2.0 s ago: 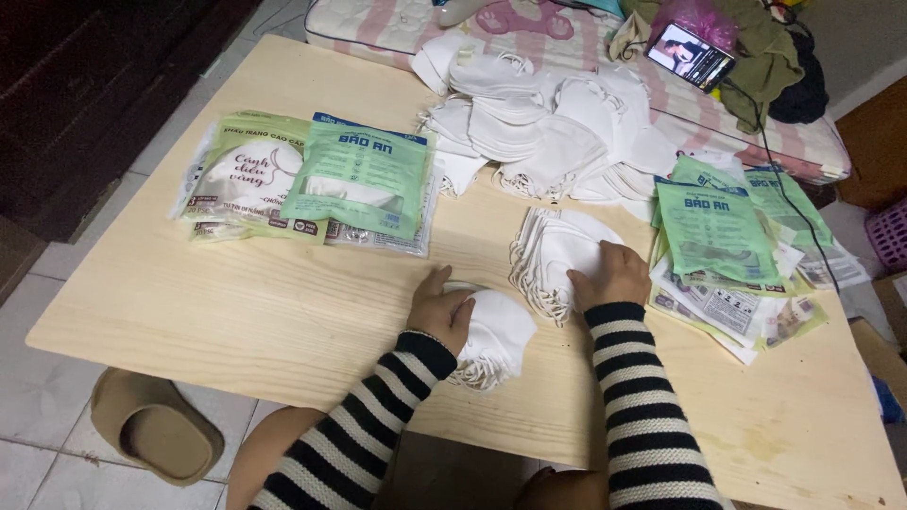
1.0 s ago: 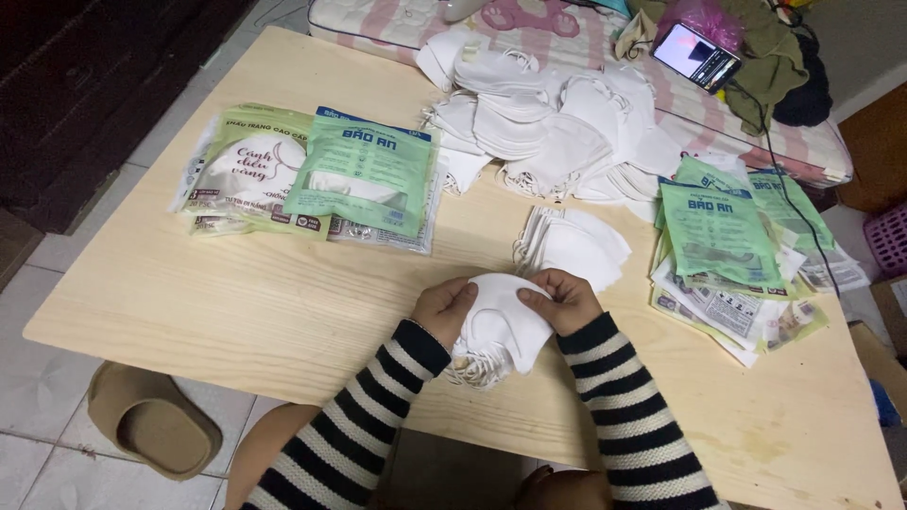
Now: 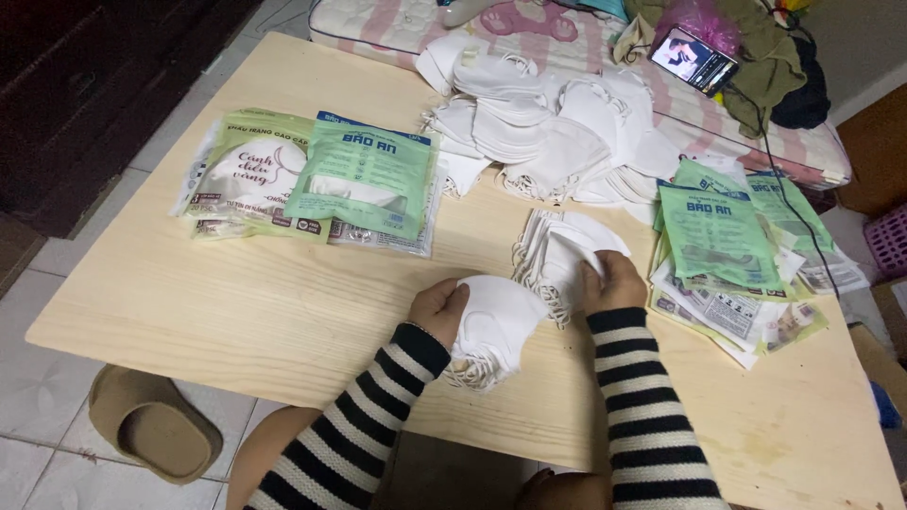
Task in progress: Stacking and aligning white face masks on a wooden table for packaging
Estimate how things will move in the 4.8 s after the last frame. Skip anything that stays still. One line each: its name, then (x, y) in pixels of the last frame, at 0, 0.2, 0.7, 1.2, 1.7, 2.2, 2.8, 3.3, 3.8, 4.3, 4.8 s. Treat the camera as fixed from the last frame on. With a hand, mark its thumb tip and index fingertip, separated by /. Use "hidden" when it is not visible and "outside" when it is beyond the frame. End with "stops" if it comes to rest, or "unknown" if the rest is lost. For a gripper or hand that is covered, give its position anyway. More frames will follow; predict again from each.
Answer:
white face mask: (578, 259) (571, 266) (499, 319) (504, 322) (504, 320) hidden hidden hidden hidden hidden hidden
white face mask: hidden hidden (580, 253) (580, 253) (577, 253) (540, 301) (502, 322) (502, 324) hidden hidden hidden
white face mask: hidden hidden hidden hidden hidden hidden (580, 252) (580, 252) (550, 286) (498, 326) (502, 327)
left hand: (467, 284)/(472, 284) (466, 284)/(466, 282) (476, 284)/(481, 285) (472, 290)/(475, 287) (476, 288)/(472, 285) (467, 291)/(465, 290) (476, 290)/(476, 290) (472, 292)/(473, 294) (467, 294)/(468, 302) (477, 287)/(478, 286) (474, 298)/(476, 296)
right hand: (585, 263)/(596, 257) (580, 261)/(608, 247) (502, 314)/(511, 295) (574, 263)/(601, 240) (573, 265)/(597, 253) (554, 281)/(560, 270) (533, 277)/(536, 275) (567, 278)/(600, 250) (571, 269)/(578, 264) (510, 307)/(516, 300) (579, 276)/(620, 251)

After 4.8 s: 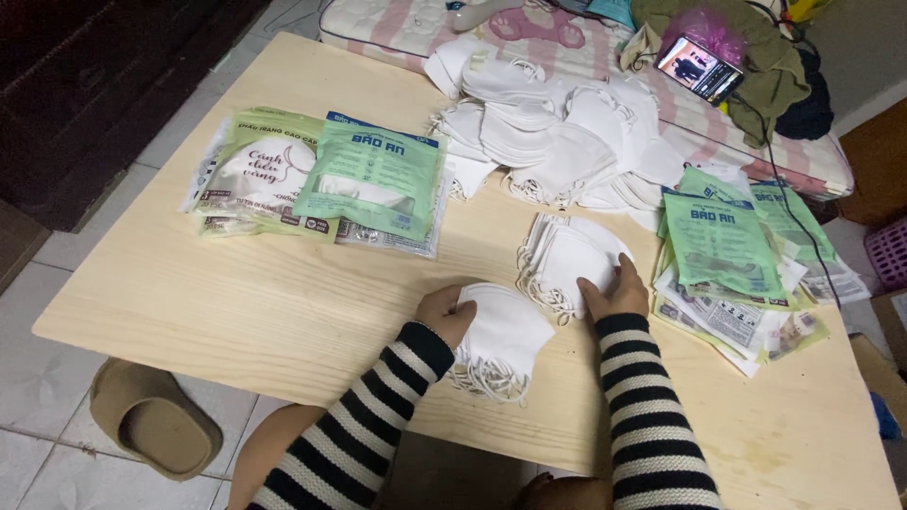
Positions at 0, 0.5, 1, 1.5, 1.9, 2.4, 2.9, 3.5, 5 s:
white face mask: (582, 259) (580, 260) (555, 284) (509, 328) (504, 335) hidden hidden hidden hidden
white face mask: hidden hidden hidden (584, 254) (584, 254) (579, 257) (513, 324) (520, 323) hidden
white face mask: hidden hidden hidden hidden hidden hidden (583, 254) (583, 254) (510, 328)
left hand: (477, 299)/(479, 297) (473, 307)/(488, 289) (472, 306)/(487, 297) (478, 294)/(470, 318) (476, 300)/(466, 319) (478, 291)/(483, 284) (479, 284)/(486, 279) (481, 287)/(492, 293) (482, 290)/(482, 288)
right hand: (581, 280)/(623, 256) (587, 276)/(610, 266) (579, 277)/(588, 265) (538, 286)/(545, 282) (574, 277)/(614, 254) (625, 250)/(633, 247) (534, 297)/(539, 293) (579, 272)/(611, 246) (535, 291)/(537, 290)

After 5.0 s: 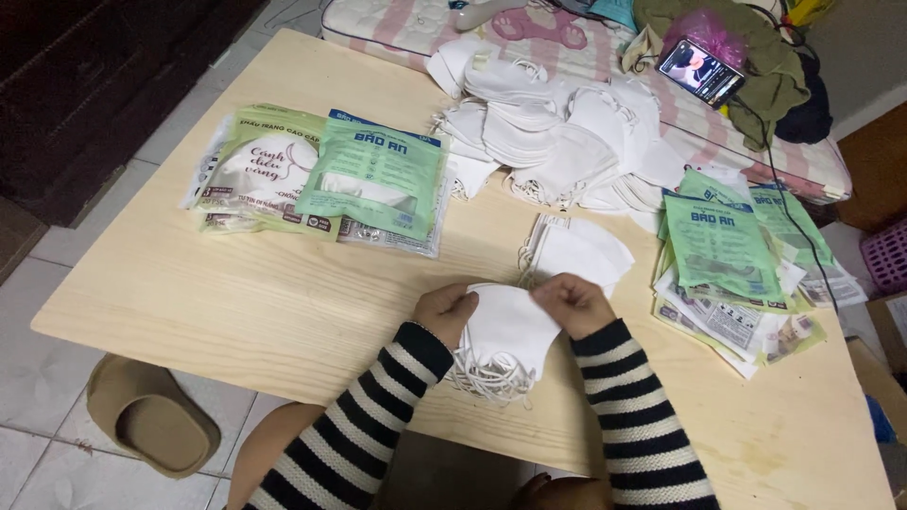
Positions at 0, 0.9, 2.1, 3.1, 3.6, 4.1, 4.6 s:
stack of white face masks: (503, 339) (503, 342) (502, 342) (496, 346) (493, 343) (487, 351) (486, 358)
white face mask: (585, 254) (564, 265) (510, 331) hidden hidden hidden hidden
white face mask: hidden hidden (571, 257) (564, 253) (498, 331) (495, 343) hidden
left hand: (483, 290)/(482, 288) (485, 294)/(484, 292) (478, 297)/(477, 291) (479, 307)/(480, 305) (475, 297)/(475, 301) (465, 310)/(466, 312) (461, 322)/(463, 328)
right hand: (535, 292)/(537, 291) (595, 267)/(602, 265) (583, 259)/(599, 250) (588, 254)/(595, 256) (526, 309)/(530, 309) (567, 260)/(594, 236) (563, 256)/(573, 249)

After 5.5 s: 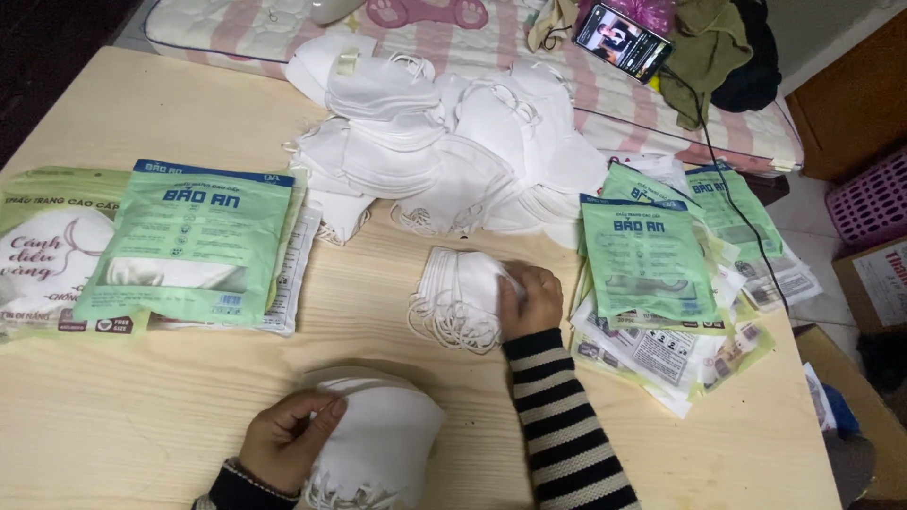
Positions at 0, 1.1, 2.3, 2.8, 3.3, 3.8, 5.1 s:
stack of white face masks: (371, 442) (441, 382) hidden hidden hidden (487, 374) (437, 421)
white face mask: (485, 292) (473, 350) hidden hidden hidden hidden hidden
left hand: (340, 408)/(344, 406) (446, 327)/(444, 315) unknown
right hand: (505, 279)/(508, 267) (478, 296)/(475, 289) (618, 49)/(634, 38) (602, 59)/(622, 43) (584, 182)/(595, 149) (556, 299)/(564, 269) (521, 391)/(534, 365)

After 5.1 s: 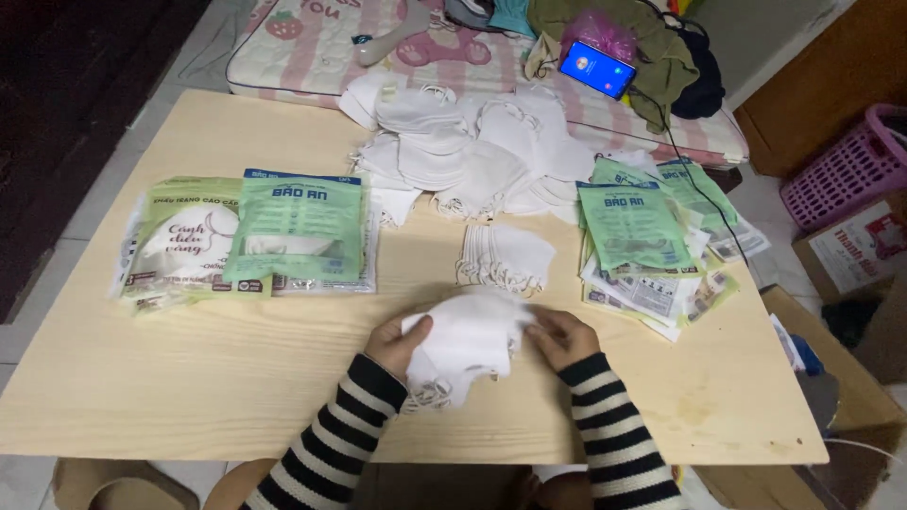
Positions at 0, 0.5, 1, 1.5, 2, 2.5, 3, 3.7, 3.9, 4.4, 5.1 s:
stack of white face masks: (462, 344) (479, 361) (445, 341) (411, 320) (437, 352) (444, 344) (427, 335) (432, 332) (442, 338) (448, 340) (437, 340)
white face mask: hidden hidden hidden hidden hidden hidden (529, 253) (516, 251) (527, 259) (538, 262) (439, 321)
left hand: (436, 313)/(437, 316) (454, 339)/(456, 343) (399, 304)/(400, 322) (333, 291)/(338, 279) (411, 307)/(423, 300) (411, 298)/(429, 295) (370, 295)/(386, 279) (378, 302)/(384, 291) (392, 302)/(399, 287) (403, 302)/(409, 289) (408, 295)/(421, 284)
right hand: (522, 329)/(530, 311) (536, 340)/(543, 323) (524, 319)/(524, 313) (477, 324)/(481, 311) (458, 313)/(459, 297) (472, 316)/(474, 317) (527, 276)/(530, 271) (516, 261)/(537, 239) (538, 266)/(549, 252) (544, 258)/(560, 254) (440, 317)/(446, 298)

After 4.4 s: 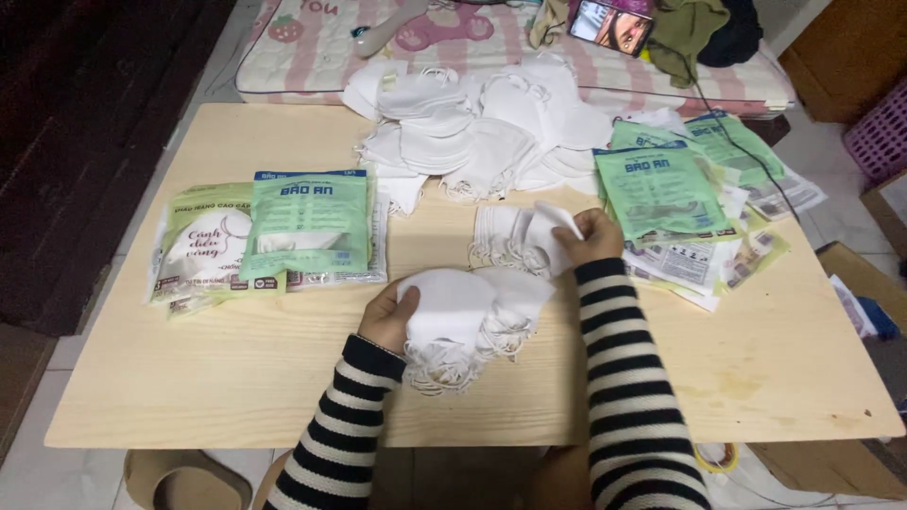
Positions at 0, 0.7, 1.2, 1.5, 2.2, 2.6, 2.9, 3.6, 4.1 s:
stack of white face masks: (461, 320) (448, 320) (444, 308) (451, 316) (450, 320) (439, 319) (451, 319) (453, 315) (451, 323)
white face mask: (551, 235) (449, 301) (426, 287) (441, 299) hidden hidden hidden hidden hidden
white face mask: hidden (547, 238) (547, 238) (547, 238) (536, 243) (497, 278) (470, 301) (461, 297) (456, 309)
left hand: (412, 285)/(419, 273) (415, 278)/(428, 266) (387, 272)/(398, 265) (404, 278)/(413, 272) (403, 282)/(414, 271) (393, 279)/(406, 266) (405, 280)/(418, 269) (403, 278)/(419, 275) (405, 275)/(428, 283)
right hand: (557, 230)/(573, 225) (450, 298)/(456, 279) (551, 240)/(571, 225) (545, 252)/(575, 218) (568, 223)/(571, 223) (515, 238)/(517, 233) (484, 260)/(486, 256) (478, 254)/(480, 250) (470, 268)/(473, 265)

